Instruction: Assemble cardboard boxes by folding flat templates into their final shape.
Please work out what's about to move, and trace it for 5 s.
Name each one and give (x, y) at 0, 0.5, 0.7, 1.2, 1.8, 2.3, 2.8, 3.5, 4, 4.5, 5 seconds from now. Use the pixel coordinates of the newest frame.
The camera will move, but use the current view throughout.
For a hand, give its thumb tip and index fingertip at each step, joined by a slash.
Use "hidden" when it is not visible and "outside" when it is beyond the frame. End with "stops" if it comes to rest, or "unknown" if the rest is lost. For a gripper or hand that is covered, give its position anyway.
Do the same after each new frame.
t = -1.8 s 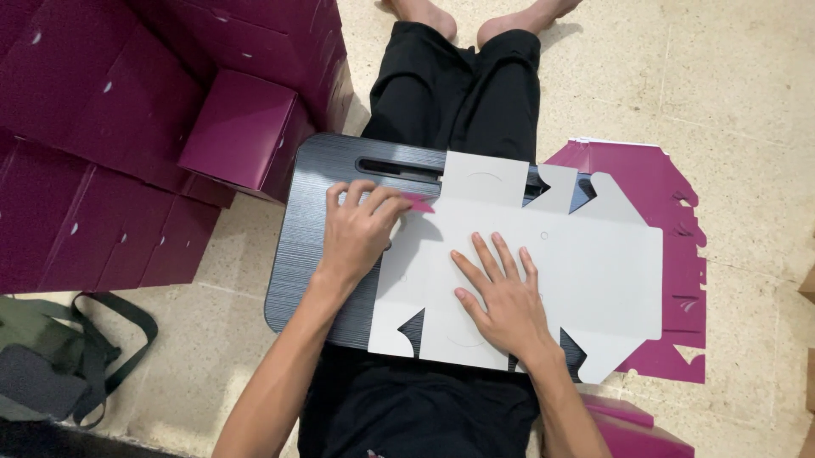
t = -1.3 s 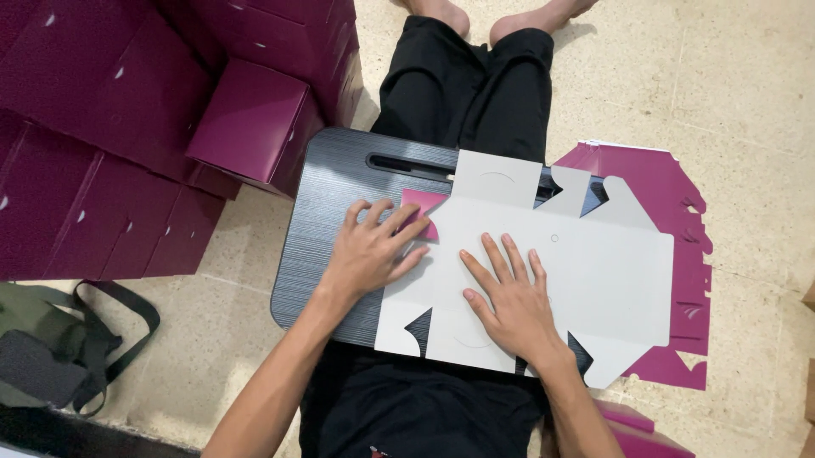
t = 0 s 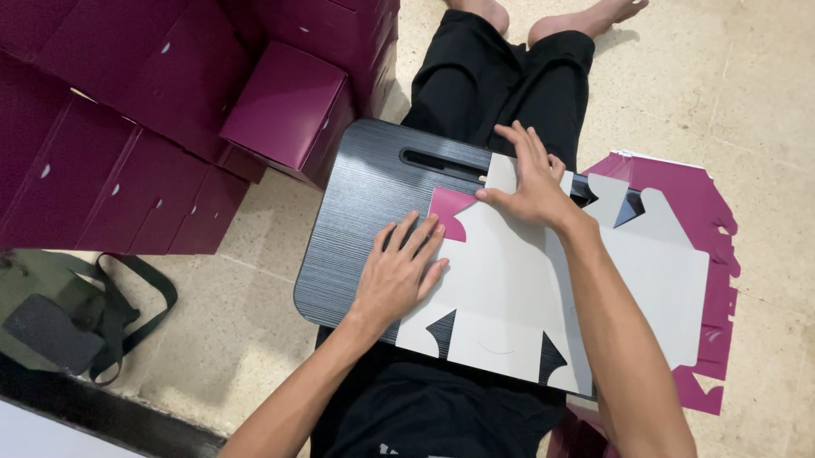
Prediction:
right hand: (476, 199)/(496, 130) (468, 201)/(481, 124) (448, 197)/(463, 119) (453, 199)/(467, 127) (446, 195)/(465, 125) (434, 192)/(453, 123) (429, 192)/(446, 130) (422, 187)/(443, 127) (451, 199)/(471, 123) (445, 195)/(458, 130) (429, 196)/(449, 132)

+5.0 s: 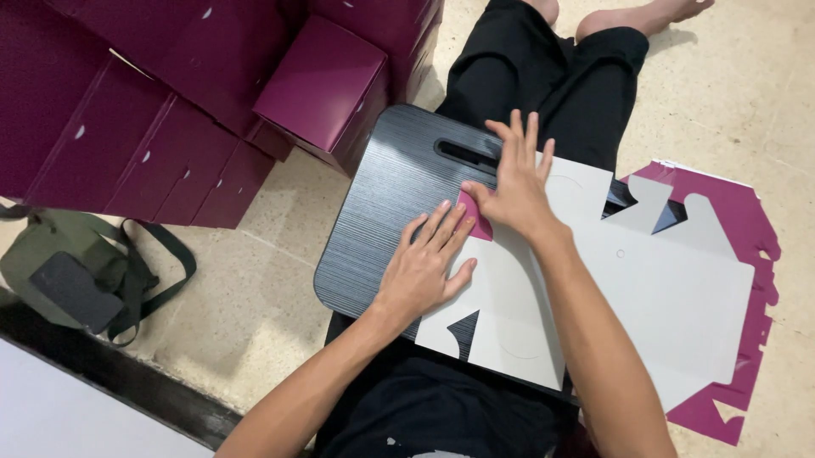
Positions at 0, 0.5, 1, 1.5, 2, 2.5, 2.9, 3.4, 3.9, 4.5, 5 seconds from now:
magenta and white cardboard box template: (576, 274) (579, 276) (582, 276) (596, 283) (595, 298) (601, 295) (606, 290) (615, 275) (613, 264) (633, 265) (635, 266)
left hand: (476, 262)/(474, 218) (475, 260)/(475, 219) (477, 261)/(475, 221) (477, 264)/(483, 252) (496, 264)/(505, 222) (540, 406)/(562, 333) (543, 367)/(543, 336) (555, 301)/(567, 290) (557, 292)/(561, 267) (558, 283)/(555, 258) (560, 290)/(556, 261)
right hand: (461, 189)/(489, 124) (488, 190)/(521, 130) (456, 181)/(472, 124) (558, 310)/(561, 270) (544, 423)/(578, 364) (546, 417)/(579, 363) (611, 418)/(613, 386) (612, 390)/(617, 358) (643, 339)/(651, 321) (635, 329)/(655, 320) (622, 323)/(663, 312)

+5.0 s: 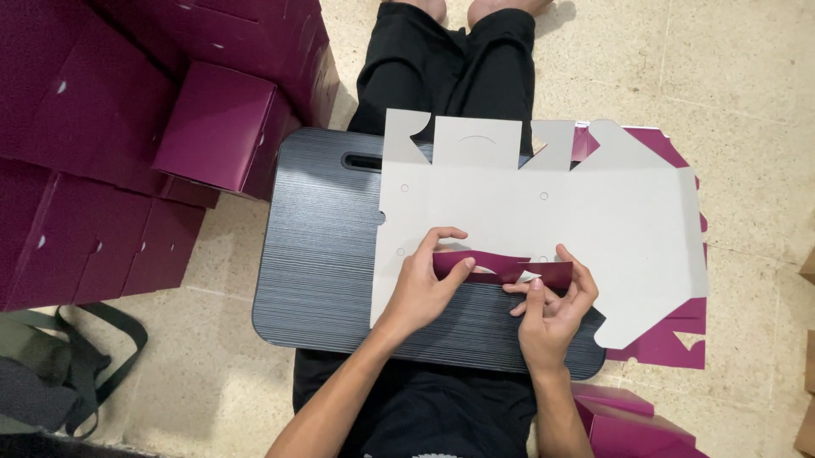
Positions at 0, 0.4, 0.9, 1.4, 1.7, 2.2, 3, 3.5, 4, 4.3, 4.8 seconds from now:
magenta and white cardboard box template: (535, 225) (537, 224) (536, 223) (517, 217) (517, 216) (535, 227) (466, 204) (469, 213) (511, 206) (489, 201) (468, 211)
left hand: (472, 265)/(464, 238) (470, 264)/(463, 238) (469, 268)/(463, 239) (467, 268)/(460, 245) (484, 271)/(476, 272) (488, 281)/(480, 275) (481, 277)/(471, 253) (481, 280)/(468, 272) (491, 278)/(480, 282) (491, 282)/(478, 285) (365, 297)/(396, 275)
right hand: (541, 282)/(572, 262) (534, 286)/(559, 261) (531, 280)/(532, 250) (504, 283)/(479, 259) (505, 281)/(496, 252) (517, 299)/(503, 271) (562, 421)/(565, 436) (461, 340)/(454, 318) (513, 305)/(542, 266) (518, 286)/(502, 265) (518, 301)/(520, 316)

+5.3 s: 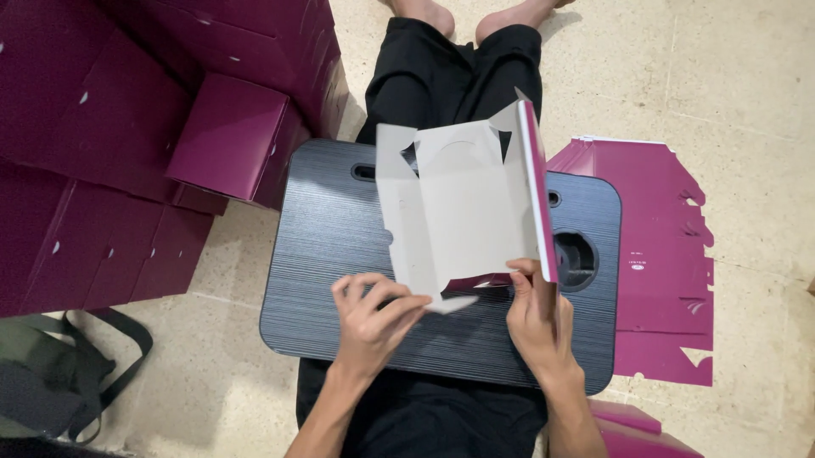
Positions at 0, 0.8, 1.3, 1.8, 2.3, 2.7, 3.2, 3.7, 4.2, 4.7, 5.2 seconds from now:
magenta and white cardboard box template: (466, 210) (485, 199) (482, 197) (492, 238) (484, 245) (479, 241) (472, 266) (473, 274) (466, 239) (453, 225) (451, 194)
left hand: (432, 304)/(425, 298) (484, 280)/(480, 269) (501, 294)/(490, 294) (555, 348)/(576, 319) (499, 225)/(530, 208) (449, 209)/(462, 197) (382, 267)/(431, 238) (394, 336)/(404, 310) (415, 326)/(419, 303) (399, 306)/(418, 286) (417, 299)/(430, 268)
right hand: (516, 276)/(519, 264) (502, 283)/(504, 274) (512, 274)/(512, 264) (564, 289)/(568, 299) (511, 332)/(475, 312) (542, 315)/(505, 315) (548, 304)/(529, 307) (545, 302)/(538, 302) (513, 340)/(487, 320) (469, 345)/(469, 303) (500, 291)/(481, 271)

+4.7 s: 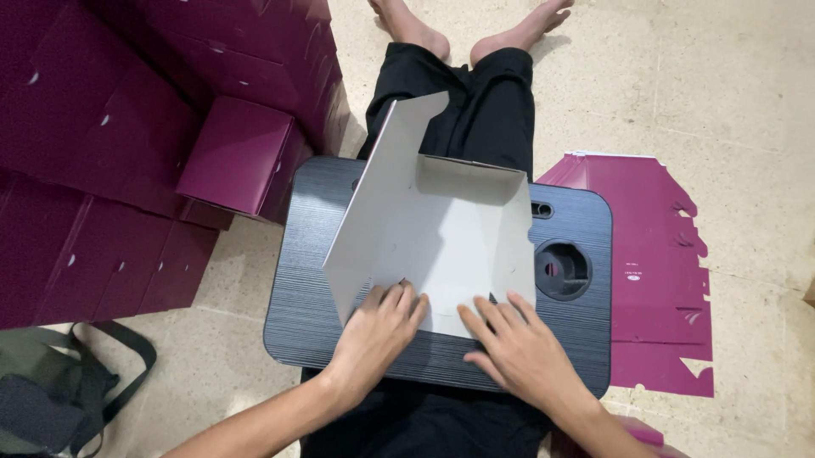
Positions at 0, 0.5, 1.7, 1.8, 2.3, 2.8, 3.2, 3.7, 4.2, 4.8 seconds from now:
magenta and white cardboard box template: (448, 235) (446, 205) (463, 185) (460, 184) (459, 184) (465, 184) (486, 178) (477, 186) (474, 187) (462, 185)
left hand: (397, 314)/(415, 294) (414, 307)/(426, 276) (469, 244)/(462, 250) (474, 244)/(467, 251) (475, 244)/(470, 248) (482, 290)/(490, 255) (404, 292)/(426, 255) (425, 270)/(425, 244) (416, 238)/(414, 235) (416, 245)/(417, 238)
right hand: (465, 352)/(464, 310) (493, 298)/(475, 279) (525, 245)/(518, 227) (520, 246)/(510, 226) (517, 251)/(488, 239) (514, 249)/(486, 233) (520, 238)/(481, 227) (497, 239)/(476, 236) (492, 236)/(474, 231) (464, 254)/(451, 245)

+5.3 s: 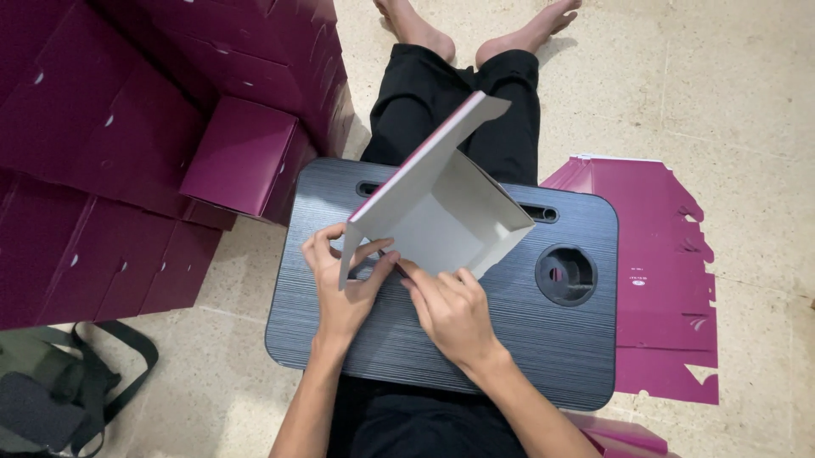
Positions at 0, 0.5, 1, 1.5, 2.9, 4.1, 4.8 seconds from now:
magenta and white cardboard box template: (436, 210) (450, 217) (470, 235) (480, 260) (475, 247) (486, 250) (484, 252)
left hand: (393, 253)/(388, 238) (392, 226)/(404, 202) (408, 224)/(435, 203) (412, 228)/(436, 191) (371, 204)/(356, 192) (406, 271)/(411, 240) (437, 328)/(415, 249)
right hand: (405, 282)/(401, 263) (519, 237)/(520, 229) (534, 241)/(548, 223) (590, 254)/(574, 226) (608, 242)/(609, 228) (546, 286)/(557, 240) (533, 311)/(560, 264)

